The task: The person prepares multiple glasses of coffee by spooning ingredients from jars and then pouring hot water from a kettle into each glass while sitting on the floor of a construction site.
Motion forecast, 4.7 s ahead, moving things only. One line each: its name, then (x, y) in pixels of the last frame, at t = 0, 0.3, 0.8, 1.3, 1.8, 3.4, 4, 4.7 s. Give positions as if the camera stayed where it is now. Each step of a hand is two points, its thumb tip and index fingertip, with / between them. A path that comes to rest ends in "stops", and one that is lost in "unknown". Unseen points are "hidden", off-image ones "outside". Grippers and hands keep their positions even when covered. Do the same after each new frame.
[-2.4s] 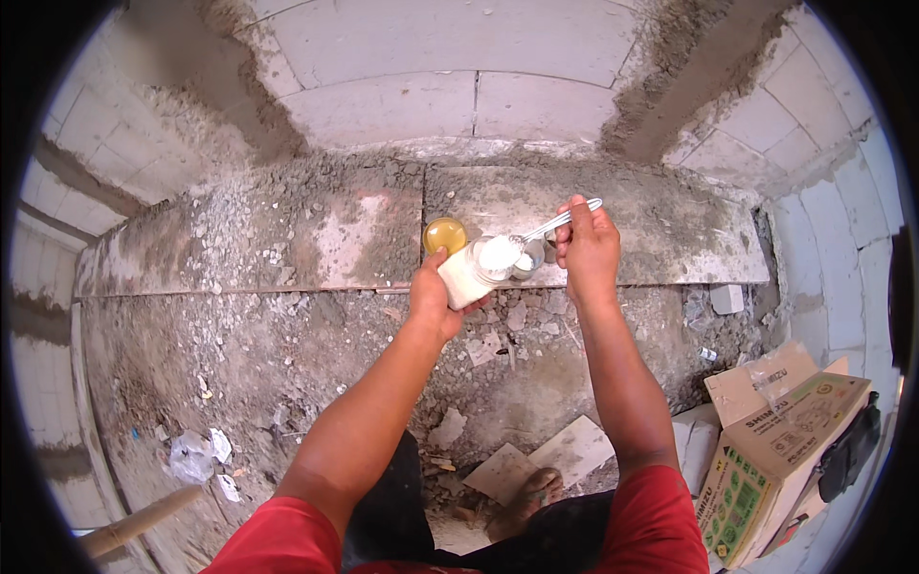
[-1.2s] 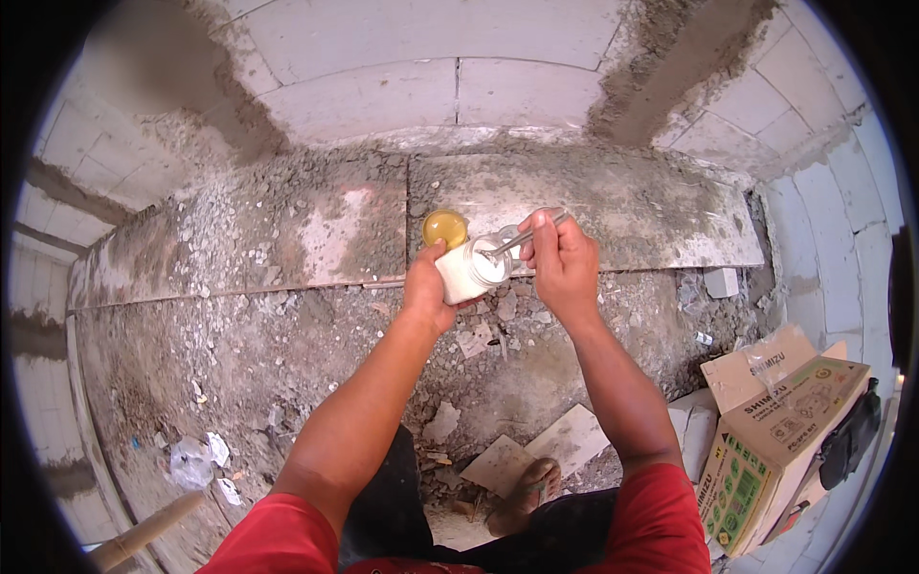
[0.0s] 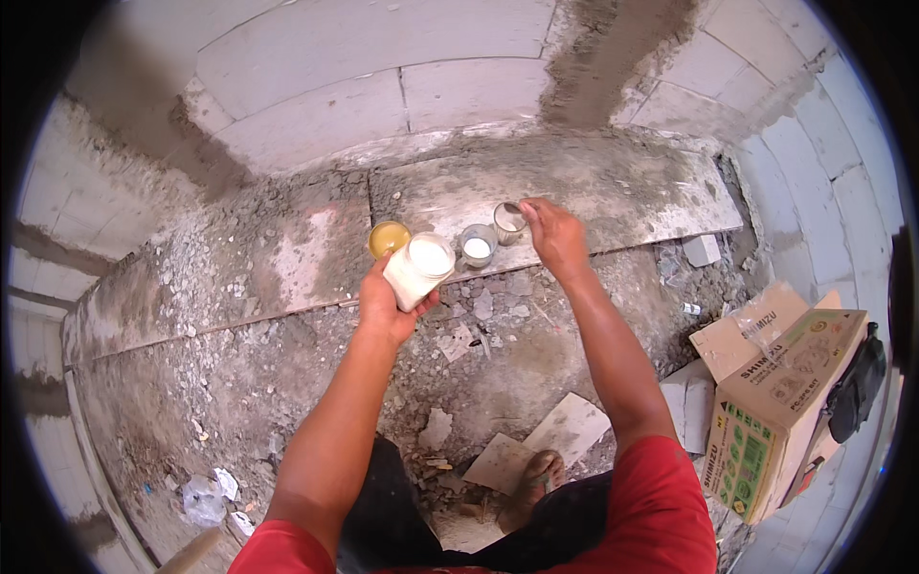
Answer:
clear jar of white sugar: (418, 270) (430, 272) (435, 271) (426, 270) (487, 418) hidden hidden outside
yellow jar lid: (389, 240) (399, 238) (404, 239) (396, 237) (508, 350) hidden hidden (181, 501)
metal spoon: (518, 214) (508, 215) (503, 212) (562, 190) (507, 225) stops
left hand: (389, 252)/(414, 248) (399, 252)/(423, 246) (400, 255)/(424, 251) (394, 252)/(417, 250) (492, 354)/(507, 370) unknown
right hand: (535, 201)/(536, 201) (528, 197)/(519, 200) (521, 178)/(510, 197) (587, 170)/(575, 181) (518, 339)/(507, 318) unknown

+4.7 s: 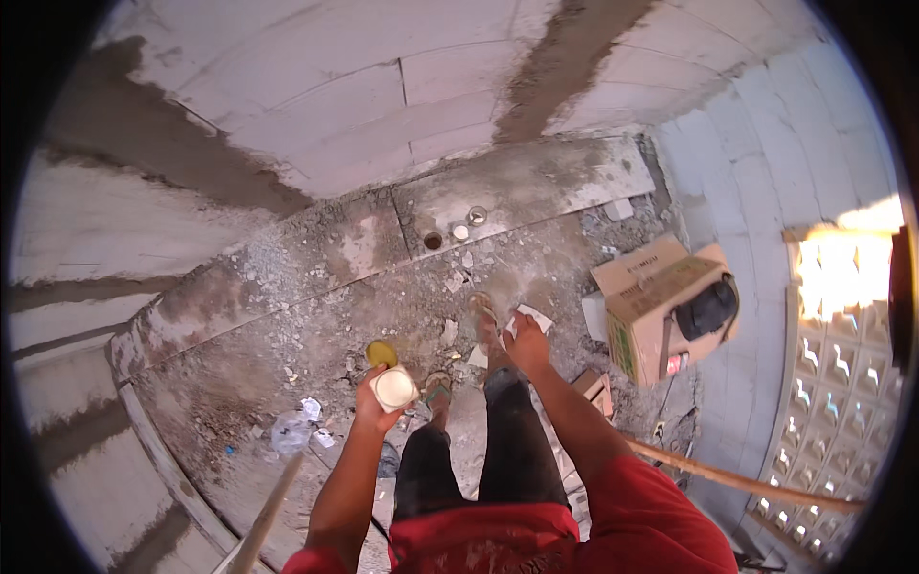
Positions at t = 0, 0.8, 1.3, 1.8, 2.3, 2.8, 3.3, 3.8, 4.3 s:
clear jar of white sugar: (393, 389) (424, 279) (430, 270) (422, 278) (442, 388) (537, 470) (547, 537) (576, 545) (596, 534)
yellow jar lid: (381, 354) (407, 252) (410, 244) (401, 256) (443, 343) (610, 542) outside outside (601, 563)
metal spoon: (477, 217) (488, 214) (451, 233) (459, 223) hidden hidden hidden hidden hidden
left hand: (381, 365)/(400, 368) (406, 263)/(418, 261) (411, 253)/(418, 250) (402, 266)/(412, 263) (438, 356)/(450, 361) (566, 445)/(572, 457) (572, 531)/(570, 533) (587, 553)/(576, 557) (615, 523)/(607, 521)
right hand: (505, 332)/(514, 311) (503, 211)/(494, 214) (460, 223)/(453, 236) (476, 209)/(466, 220) (447, 341)/(440, 329) (576, 542)/(607, 507) (590, 568)/(583, 558) outside (606, 557)/(581, 551)

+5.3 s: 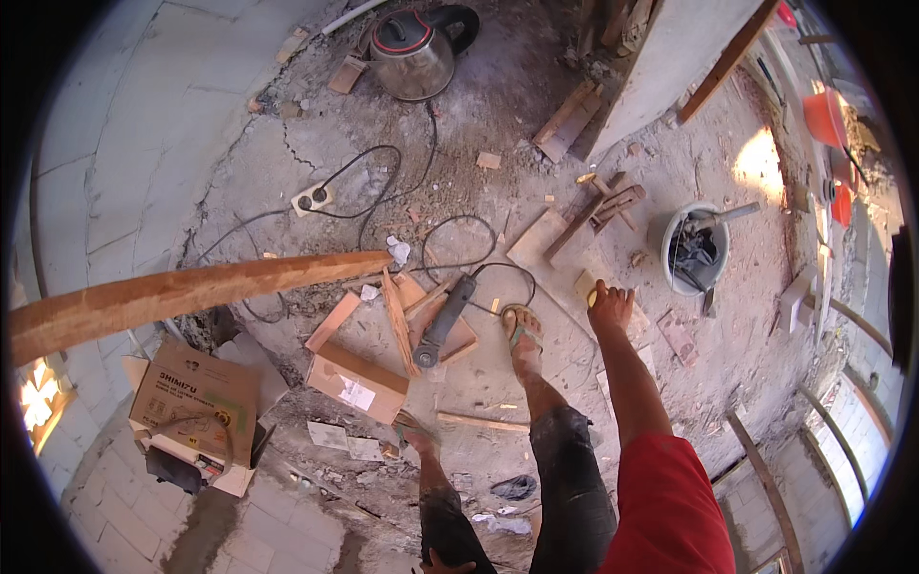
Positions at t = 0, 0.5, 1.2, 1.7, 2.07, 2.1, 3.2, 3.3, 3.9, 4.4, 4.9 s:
steel electric kettle: (412, 57) (419, 53) (422, 144) (280, 542) (278, 546) (282, 545) (322, 498) stops
left hand: (470, 556)/(422, 545) (489, 543)/(450, 537) (480, 564)/(454, 559) outside/(453, 572) outside outside (399, 560)/(410, 559) stops
right hand: (596, 302)/(600, 285) (458, 35)/(449, 3) (491, 174)/(513, 126) outside/(277, 562) (279, 566)/(271, 555) (281, 563)/(273, 553) (320, 507)/(311, 500) stops

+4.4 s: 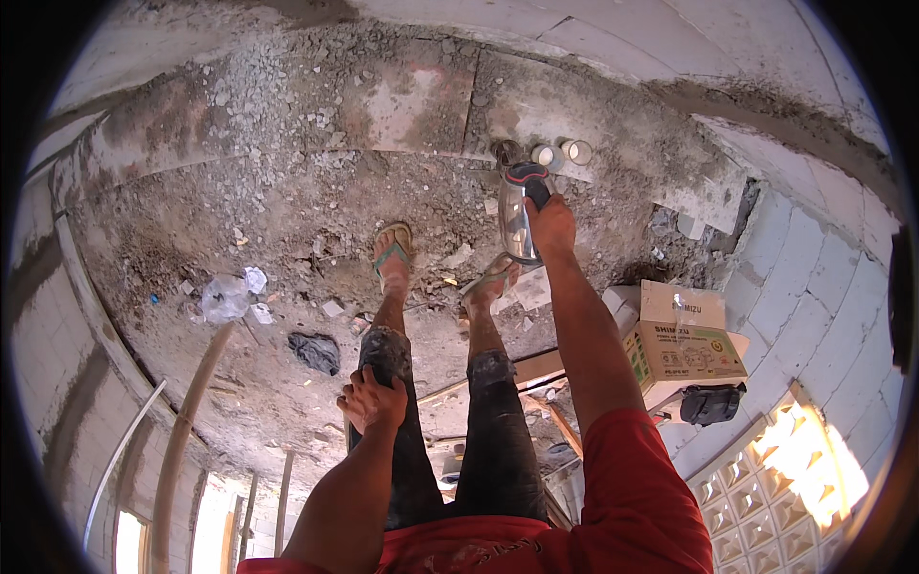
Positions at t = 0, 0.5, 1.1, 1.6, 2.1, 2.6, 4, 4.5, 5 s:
steel electric kettle: (523, 212) (523, 214) (552, 217) (556, 219) (559, 221) (558, 219) (583, 214) stops
right hand: (526, 201)/(549, 205) (526, 210)/(549, 215) (558, 206)/(580, 217) (562, 203)/(587, 210) (563, 205)/(589, 212) (561, 205)/(588, 211) (594, 192)/(619, 199) stops

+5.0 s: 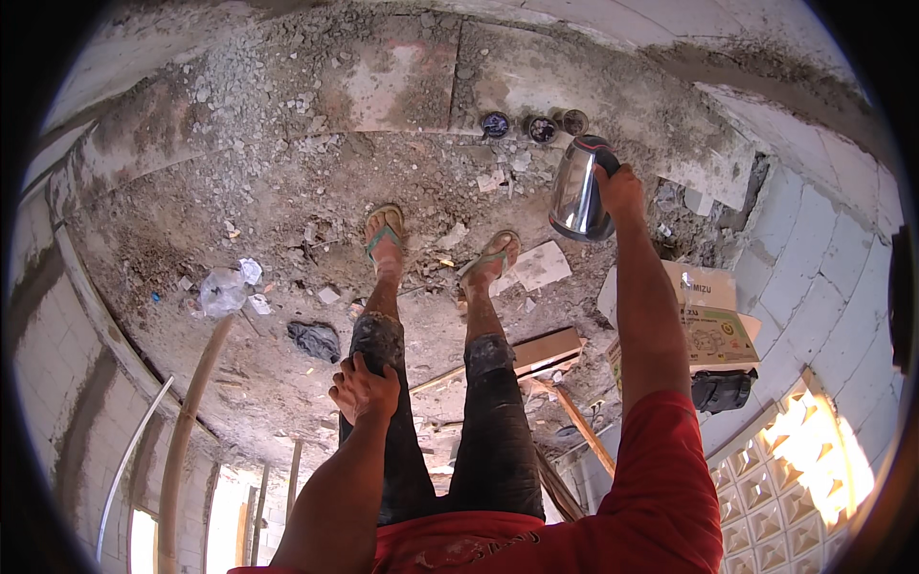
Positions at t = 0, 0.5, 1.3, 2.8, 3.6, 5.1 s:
steel electric kettle: (582, 188) (571, 182) (548, 185) (495, 458) (421, 491) (574, 459)
left hand: (384, 370)/(356, 357) (385, 370)/(357, 357) (385, 370)/(357, 357) (243, 329)/(239, 322) (455, 500)/(471, 481) (451, 513)/(451, 493)
right hand: (593, 165)/(620, 173) (581, 186)/(607, 190) (558, 197)/(586, 195) (448, 445)/(461, 438) (402, 472)/(398, 467) (558, 446)/(554, 445)

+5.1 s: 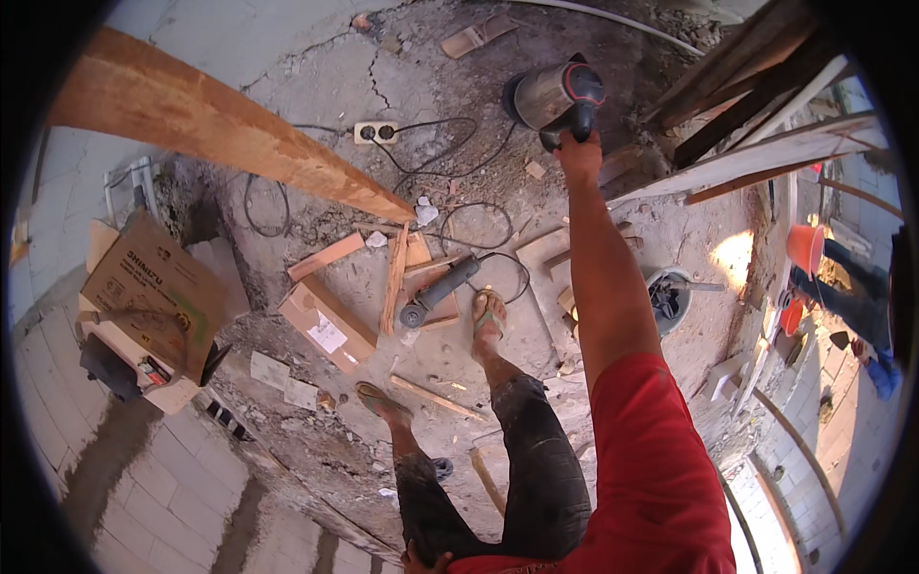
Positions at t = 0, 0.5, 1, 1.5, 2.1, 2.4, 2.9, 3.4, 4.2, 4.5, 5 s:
steel electric kettle: (557, 96) (539, 90) (531, 96) (532, 109) (532, 109) (532, 109) hidden hidden hidden hidden hidden
left hand: (447, 552)/(411, 535) (453, 553)/(416, 536) (454, 553)/(415, 538) (458, 558)/(416, 545) (384, 551)/(363, 532) (319, 544)/(323, 530) (280, 538)/(281, 530) (227, 551)/(231, 545) (250, 479)/(254, 475) (269, 455)/(272, 451) (283, 452)/(285, 448)
right hand: (564, 131)/(577, 129) (551, 135)/(565, 117) (586, 119)/(609, 121) (579, 130)/(608, 105) (554, 507)/(561, 502) (390, 488)/(396, 480) (191, 474)/(182, 464) (172, 450)/(168, 443) (244, 441)/(245, 439) (231, 449)/(231, 446) (226, 440)/(229, 434)

